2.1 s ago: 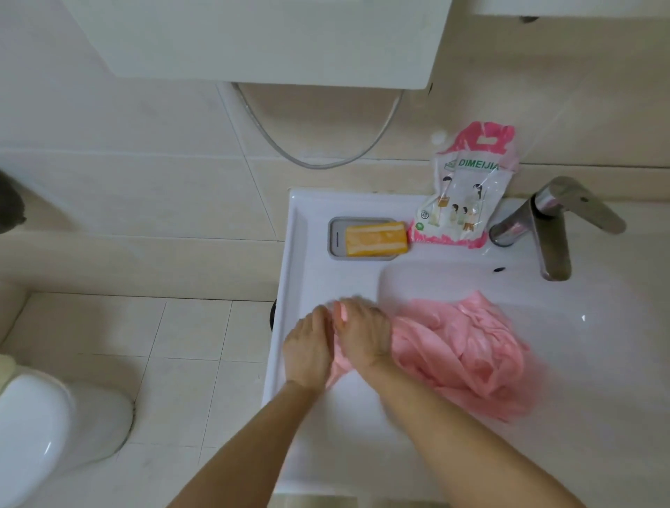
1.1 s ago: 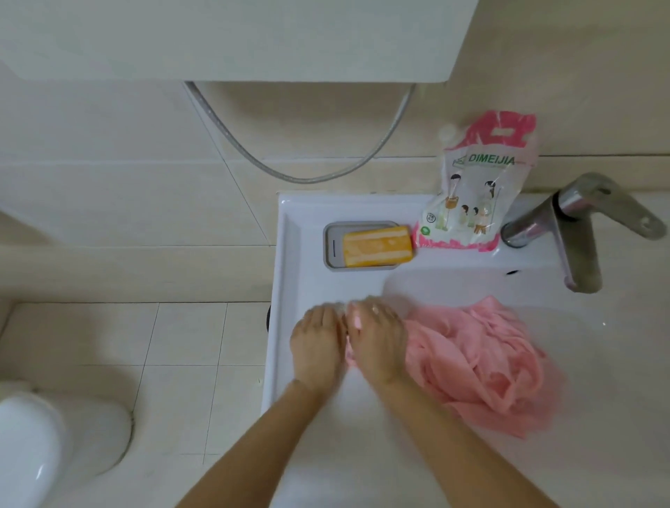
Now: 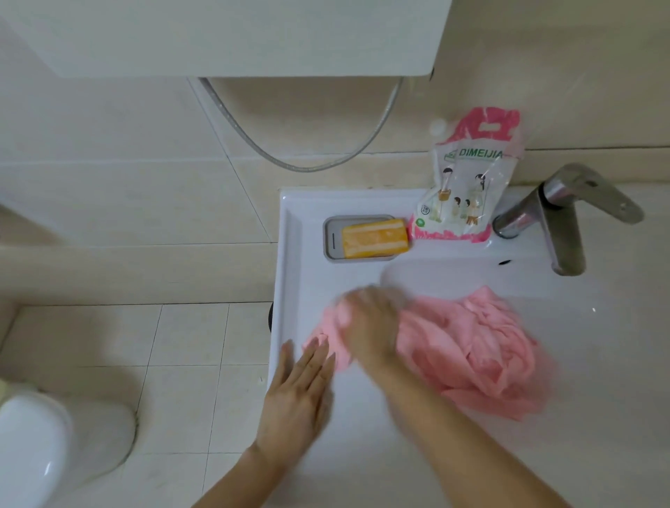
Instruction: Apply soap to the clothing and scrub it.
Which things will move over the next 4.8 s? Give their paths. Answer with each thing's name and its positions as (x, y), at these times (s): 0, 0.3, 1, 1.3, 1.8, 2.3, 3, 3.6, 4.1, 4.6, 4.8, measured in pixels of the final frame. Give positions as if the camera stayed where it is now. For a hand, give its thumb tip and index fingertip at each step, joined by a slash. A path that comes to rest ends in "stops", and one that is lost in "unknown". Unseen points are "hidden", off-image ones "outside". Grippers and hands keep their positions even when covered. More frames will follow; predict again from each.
pink garment: (445, 346) (449, 341) (443, 350) (442, 351) (440, 344) (440, 341) (467, 344) (435, 367) (431, 363) (418, 381) (408, 378)
left hand: (327, 385)/(333, 358) (328, 389)/(336, 359) (327, 396)/(335, 369) (326, 397)/(334, 370) (327, 394)/(334, 365) (326, 392)/(332, 366) (344, 358)/(340, 365) (336, 419)/(326, 406) (353, 439)/(347, 404) (338, 433)/(341, 393) (340, 438)/(340, 402)
right hand: (342, 317)/(344, 312) (347, 321)/(350, 308) (326, 340)/(328, 325) (325, 339)/(322, 330) (335, 326)/(341, 310) (367, 317)/(368, 306) (403, 338)/(417, 318) (346, 354)/(345, 339) (360, 328)/(354, 327) (345, 341)/(341, 308) (363, 299)/(367, 303)

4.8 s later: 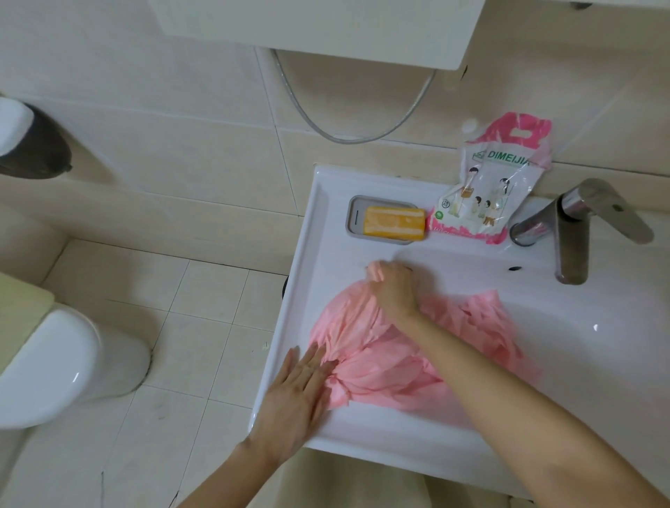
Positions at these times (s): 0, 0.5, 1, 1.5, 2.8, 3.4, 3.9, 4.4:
pink garment: (400, 351) (424, 346) (420, 335) (394, 350) (424, 331) (392, 361) (385, 354) (409, 338)
left hand: (329, 386)/(335, 358) (323, 402)/(325, 372) (325, 404)/(326, 372) (320, 406)/(330, 367) (312, 400)/(327, 373) (321, 422)/(327, 391) (321, 422)/(326, 386) (323, 417)/(329, 386)
right hand: (372, 276)/(376, 281) (320, 325)/(329, 341) (332, 321)/(338, 329) (364, 270)/(376, 278) (324, 307)/(326, 316) (315, 303)/(319, 305) (355, 263)/(357, 271) (317, 337)/(330, 329)

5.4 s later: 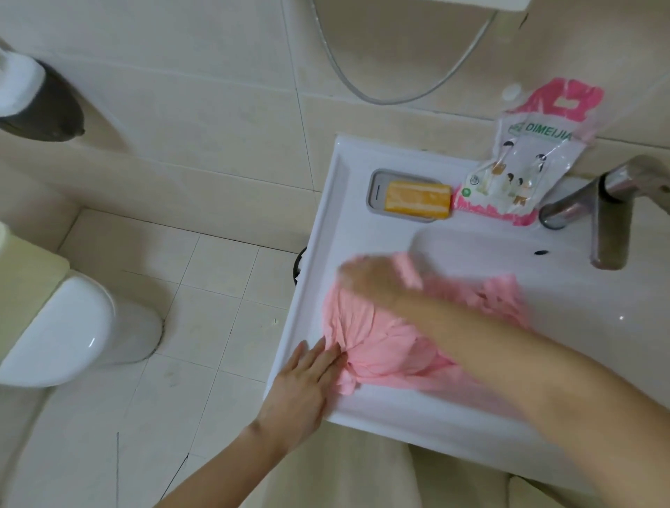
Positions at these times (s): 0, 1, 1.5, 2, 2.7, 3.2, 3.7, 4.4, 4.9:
pink garment: (403, 337) (408, 330) (437, 325) (440, 324) (445, 322) (443, 322) (433, 320) (414, 327) (430, 320)
left hand: (312, 411)/(336, 366) (342, 383)/(341, 361) (340, 389)/(344, 359) (341, 384)/(347, 355) (363, 353)/(355, 327) (335, 371)/(354, 338) (344, 371)/(342, 336) (366, 374)/(353, 348) (366, 394)/(346, 364)

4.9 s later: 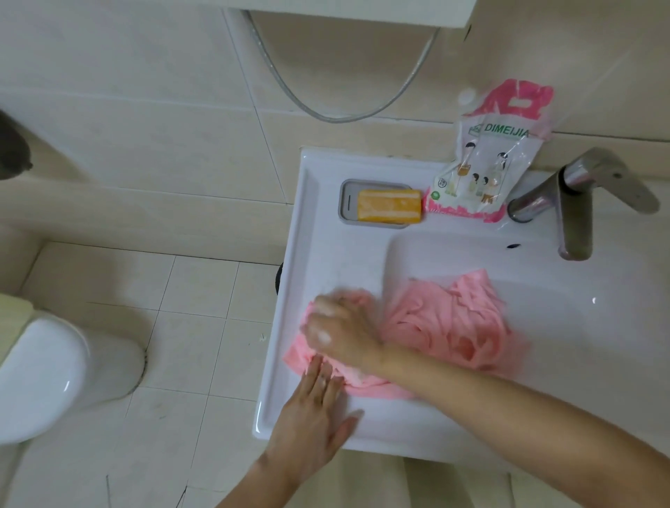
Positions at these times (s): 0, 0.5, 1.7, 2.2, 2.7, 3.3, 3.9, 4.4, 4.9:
pink garment: (414, 330) (386, 341) (398, 340) (428, 346) (401, 337) (406, 301) (373, 330) (404, 315) (402, 305)
left hand: (358, 414)/(335, 384) (361, 417)/(339, 375) (356, 406)/(339, 382) (371, 377)/(386, 338) (360, 404)/(376, 368) (346, 387)/(347, 351) (322, 387)/(336, 350) (320, 391)/(328, 372) (314, 393)/(328, 363)
right hand: (319, 307)/(333, 319) (358, 274)/(362, 277) (350, 312)/(355, 307) (406, 321)/(414, 327) (394, 304)/(396, 293) (337, 260)/(349, 275) (337, 289)/(335, 285) (317, 354)/(311, 341) (332, 324)/(328, 302)

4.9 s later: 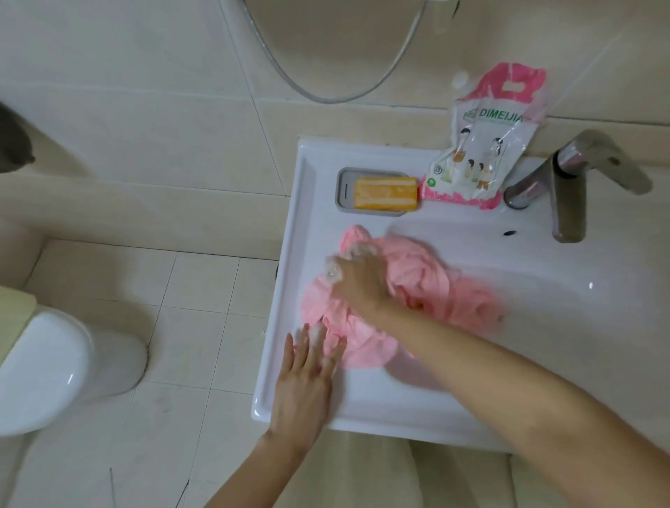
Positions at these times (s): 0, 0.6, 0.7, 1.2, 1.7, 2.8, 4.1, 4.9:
pink garment: (398, 291) (386, 302) (388, 301) (387, 306) (377, 316) (394, 298) (374, 314) (399, 308)
left hand: (312, 378)/(325, 350) (337, 371)/(345, 337) (342, 376)/(352, 339) (330, 345)/(341, 327) (323, 355)/(335, 334) (329, 385)/(336, 353) (321, 395)/(330, 366) (315, 386)/(329, 365)
right hand: (329, 311)/(324, 289) (407, 282)/(410, 250) (418, 283)/(418, 272) (365, 251)/(369, 224) (321, 270)/(352, 220) (325, 273)/(324, 273) (346, 250)/(345, 254) (314, 322)/(316, 329)

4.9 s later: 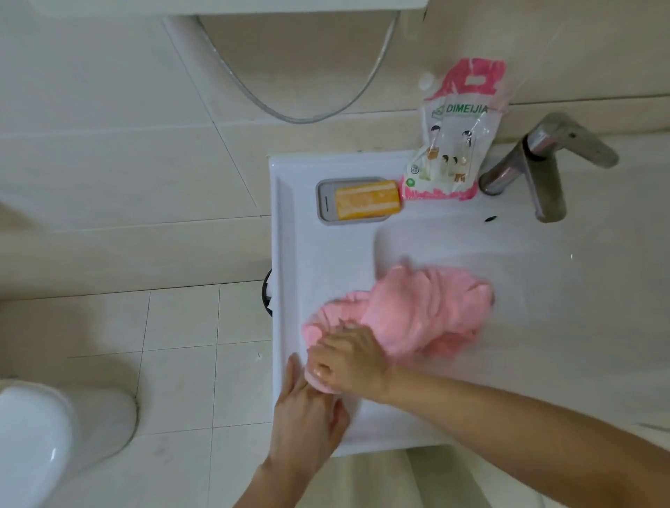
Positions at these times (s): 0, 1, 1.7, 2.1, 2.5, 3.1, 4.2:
pink garment: (403, 312) (413, 319) (424, 287) (505, 312) (495, 300) (507, 299) (512, 294)
left hand: (333, 411)/(343, 383) (342, 408)/(342, 374) (378, 329)/(388, 298) (452, 286)/(444, 294) (456, 313)/(442, 289) (446, 301)/(450, 287) (449, 294)/(449, 279)
right hand: (320, 344)/(324, 350) (357, 347)/(367, 360) (404, 326)/(410, 308) (525, 286)/(519, 288) (462, 309)/(458, 285) (468, 287)/(465, 285) (468, 279)/(460, 284)

